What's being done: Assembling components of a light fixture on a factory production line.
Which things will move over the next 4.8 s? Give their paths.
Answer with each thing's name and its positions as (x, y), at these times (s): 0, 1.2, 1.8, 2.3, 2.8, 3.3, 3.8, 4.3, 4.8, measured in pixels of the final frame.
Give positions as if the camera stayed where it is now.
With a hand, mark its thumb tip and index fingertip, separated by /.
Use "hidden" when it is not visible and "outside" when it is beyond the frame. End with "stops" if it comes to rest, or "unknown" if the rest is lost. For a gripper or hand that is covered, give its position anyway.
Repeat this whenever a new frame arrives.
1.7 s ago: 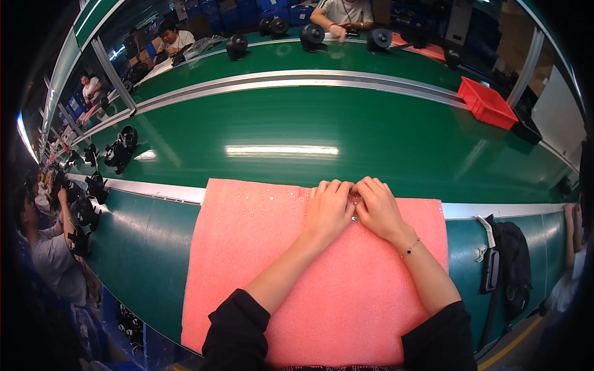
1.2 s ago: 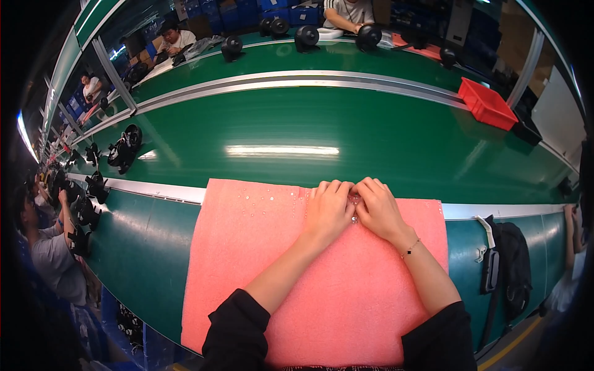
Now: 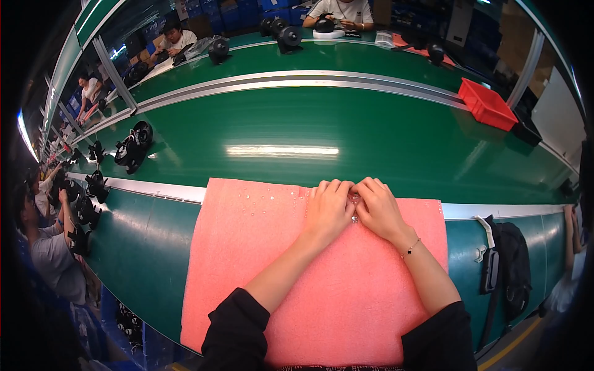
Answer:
black round light fixture with wired cover: (135, 147) (135, 147) (135, 147) (135, 147) (135, 147) (135, 147) (135, 147) (172, 146) (201, 160)

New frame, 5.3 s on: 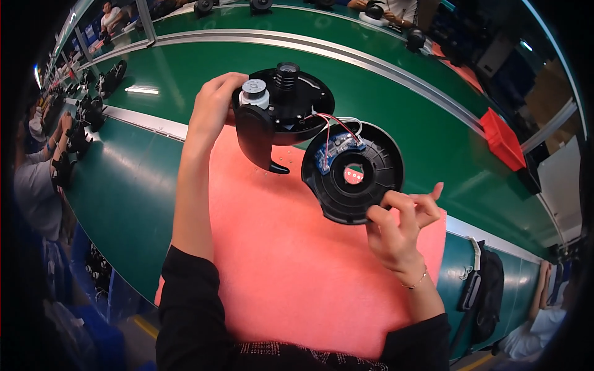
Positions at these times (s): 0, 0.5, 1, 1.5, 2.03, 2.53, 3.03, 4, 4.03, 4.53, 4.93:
black round light fixture with wired cover: (302, 121) (288, 138) (313, 270) (323, 292) (323, 287) (309, 292) (300, 292) (287, 291) stops
left hand: (238, 75)/(249, 80) (256, 81)/(268, 85) (334, 250)/(333, 253) (238, 274)/(241, 278) (307, 355)/(300, 309) (294, 348)/(274, 311) (298, 324)/(257, 302) (290, 313)/(242, 305) stops
right hand: (374, 215)/(367, 218) (391, 229)/(394, 241) (393, 240)/(370, 211) (374, 316)/(369, 275) (389, 274)/(379, 242) (347, 308)/(349, 271) (337, 286)/(357, 272) (321, 296)/(328, 272) (315, 309)/(315, 281) (311, 333)/(284, 307) (325, 321)/(291, 293)

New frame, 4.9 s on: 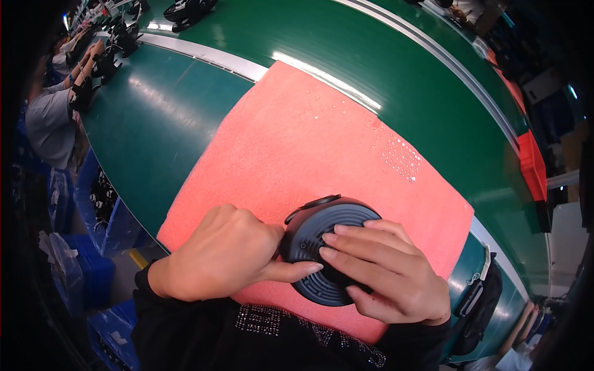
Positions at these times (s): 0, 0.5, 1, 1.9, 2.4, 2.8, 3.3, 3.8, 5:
black round light fixture with wired cover: (334, 249) (346, 250) hidden (502, 145) (541, 197) stops
black round light fixture with wired cover: (190, 11) (190, 11) (190, 11) (190, 11) (190, 11) (190, 11) (190, 11) (190, 11) (278, 17)
left hand: (310, 272)/(257, 253) (322, 280)/(319, 212) (359, 226)/(367, 124) (422, 115)/(400, 91) (387, 185)/(401, 161) (388, 186)/(404, 163) (387, 186)/(402, 163) (387, 185)/(402, 162) (260, 29)/(239, 44)
right hand: (350, 292)/(327, 253) (355, 248)/(361, 199) (391, 209)/(465, 149) (456, 133)/(453, 135) (405, 165)/(427, 151) (403, 163)/(405, 154) (403, 163)/(405, 154) (405, 164)/(405, 152) (399, 166)/(402, 156)

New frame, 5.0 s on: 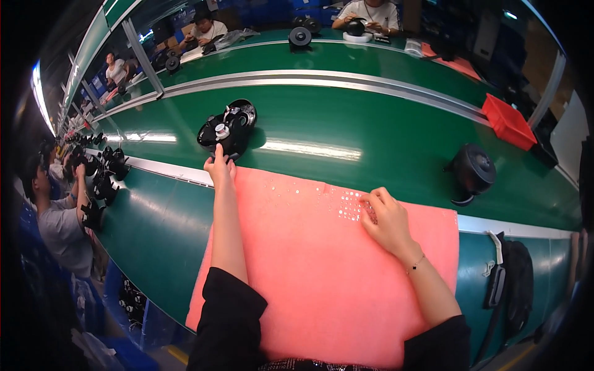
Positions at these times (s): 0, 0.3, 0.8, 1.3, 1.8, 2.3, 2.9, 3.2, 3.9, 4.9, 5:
black round light fixture with wired cover: (226, 129) (233, 130) (297, 151) (302, 161) (294, 170) (295, 233) (308, 282) (301, 292) (302, 284) (310, 290) (304, 293)
left hand: (219, 141)/(209, 156) (218, 138)/(221, 141) (258, 116)/(263, 135) (275, 124)/(278, 133) (273, 125)/(276, 149) (332, 194)/(329, 204) (306, 231)/(296, 237) (307, 328)/(289, 294) (303, 310)/(271, 299) (310, 300)/(290, 286) (312, 302)/(311, 276)
right hand: (366, 213)/(365, 204) (367, 213)/(365, 203) (352, 243)/(329, 223) (362, 245)/(340, 224) (388, 267)/(371, 259) (390, 307)/(417, 280) (370, 292)/(379, 261) (354, 303)/(361, 280) (346, 260)/(363, 265) (341, 261)/(336, 257) (335, 268)/(328, 258)

